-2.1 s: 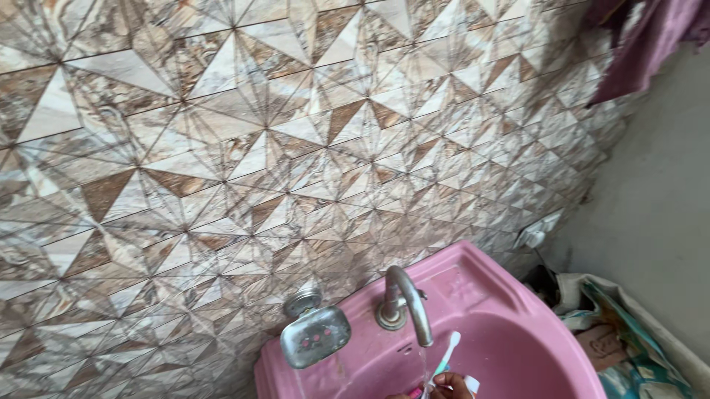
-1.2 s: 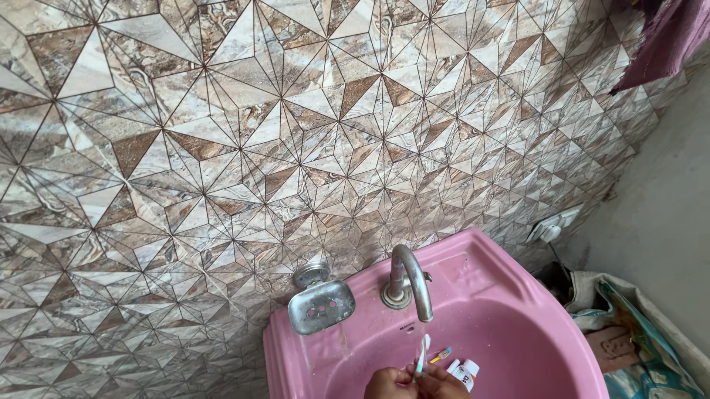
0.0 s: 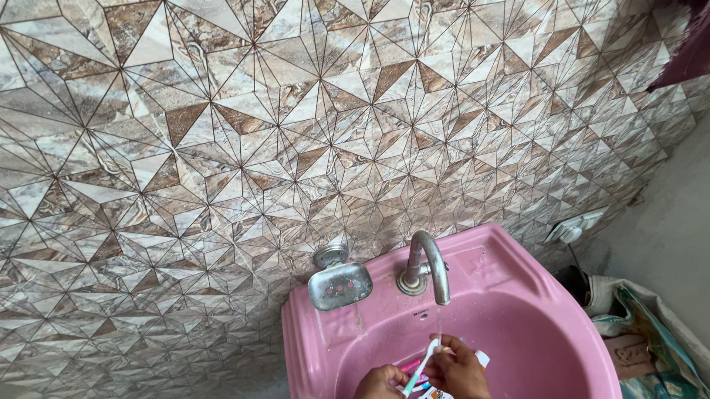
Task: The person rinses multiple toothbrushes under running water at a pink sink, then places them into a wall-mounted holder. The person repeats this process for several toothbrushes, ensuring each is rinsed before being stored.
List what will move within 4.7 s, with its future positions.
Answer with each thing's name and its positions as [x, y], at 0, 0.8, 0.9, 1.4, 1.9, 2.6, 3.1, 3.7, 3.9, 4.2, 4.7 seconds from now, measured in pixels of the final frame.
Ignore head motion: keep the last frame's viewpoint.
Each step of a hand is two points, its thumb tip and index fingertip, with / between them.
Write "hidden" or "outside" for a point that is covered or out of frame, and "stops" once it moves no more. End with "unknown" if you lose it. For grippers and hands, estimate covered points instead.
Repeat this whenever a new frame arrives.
white and mint-green toothbrush: [414, 379] [417, 379] [417, 378] [414, 379] [415, 376] [438, 349] [446, 330] [447, 321] [445, 328] [440, 329] [434, 334]
left hand: [405, 397]/[407, 384] [410, 395]/[403, 387] [411, 397]/[402, 388] [406, 398]/[403, 385] [413, 396]/[406, 388] [440, 343]/[434, 343] [442, 356]/[436, 350] [456, 325]/[450, 322] [449, 332]/[444, 327] [432, 349]/[430, 345] [426, 370]/[427, 352]
right hand: [436, 351]/[433, 341] [428, 349]/[429, 339] [431, 344]/[430, 342] [428, 350]/[429, 338] [435, 340]/[432, 342] [443, 336]/[444, 327] [463, 298]/[464, 291] [461, 297]/[458, 287] [463, 296]/[460, 284] [467, 286]/[464, 278] [434, 346]/[435, 328]

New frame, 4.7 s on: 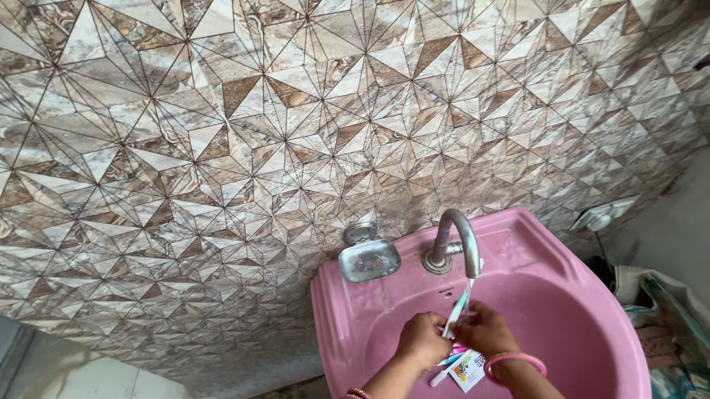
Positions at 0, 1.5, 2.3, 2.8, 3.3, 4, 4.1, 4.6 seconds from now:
white and mint-green toothbrush: [456, 314] [454, 333] [451, 325] [449, 329] [465, 323] [481, 312] stops
left hand: [448, 346]/[448, 329] [437, 372]/[430, 355] [430, 357]/[432, 347] [432, 359]/[429, 350] [457, 336]/[459, 321] [471, 324]/[471, 313] [469, 326]/[469, 315] [465, 327]/[465, 315]
right hand: [455, 326]/[456, 309] [476, 315]/[471, 313] [466, 316]/[465, 314] [456, 317]/[458, 319] [480, 314]/[478, 322] [478, 317]/[475, 315] stops

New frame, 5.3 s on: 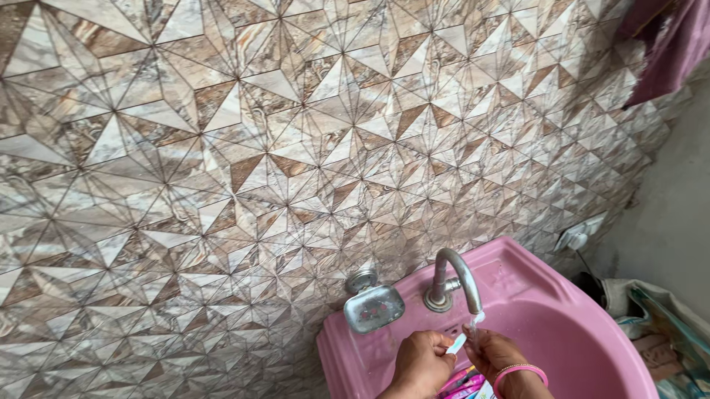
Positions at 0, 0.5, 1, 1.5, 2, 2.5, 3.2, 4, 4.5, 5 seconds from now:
white and mint-green toothbrush: [457, 344] [460, 351] [444, 356] [434, 360] [438, 364] [445, 364] [481, 336] [494, 333] [472, 332] [461, 337]
left hand: [454, 357]/[450, 344] [446, 369]/[446, 356] [421, 374]/[424, 362] [404, 380]/[409, 368] [409, 385]/[411, 373] [422, 387]/[423, 374] [461, 356]/[458, 343] [464, 337]/[462, 331] [448, 342]/[444, 336] [424, 352]/[421, 347]
right hand: [470, 332]/[465, 330] [487, 322]/[488, 328] [487, 331]/[480, 339] [482, 334]/[472, 340] [489, 339]/[479, 347] [474, 344]/[483, 337] [480, 343]/[500, 334] [491, 333]/[493, 330] [472, 333]/[475, 333] [486, 326]/[485, 333]

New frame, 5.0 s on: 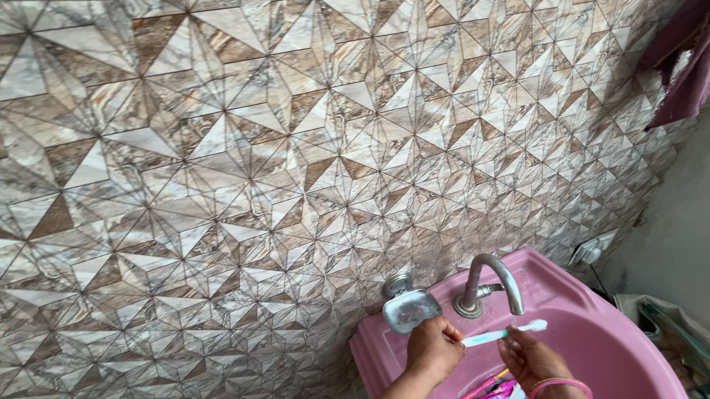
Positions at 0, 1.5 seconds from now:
white and mint-green toothbrush: [493, 336] [506, 368]
left hand: [463, 346]/[459, 341] [479, 385]/[471, 375]
right hand: [513, 328]/[511, 335] [517, 342]/[512, 354]

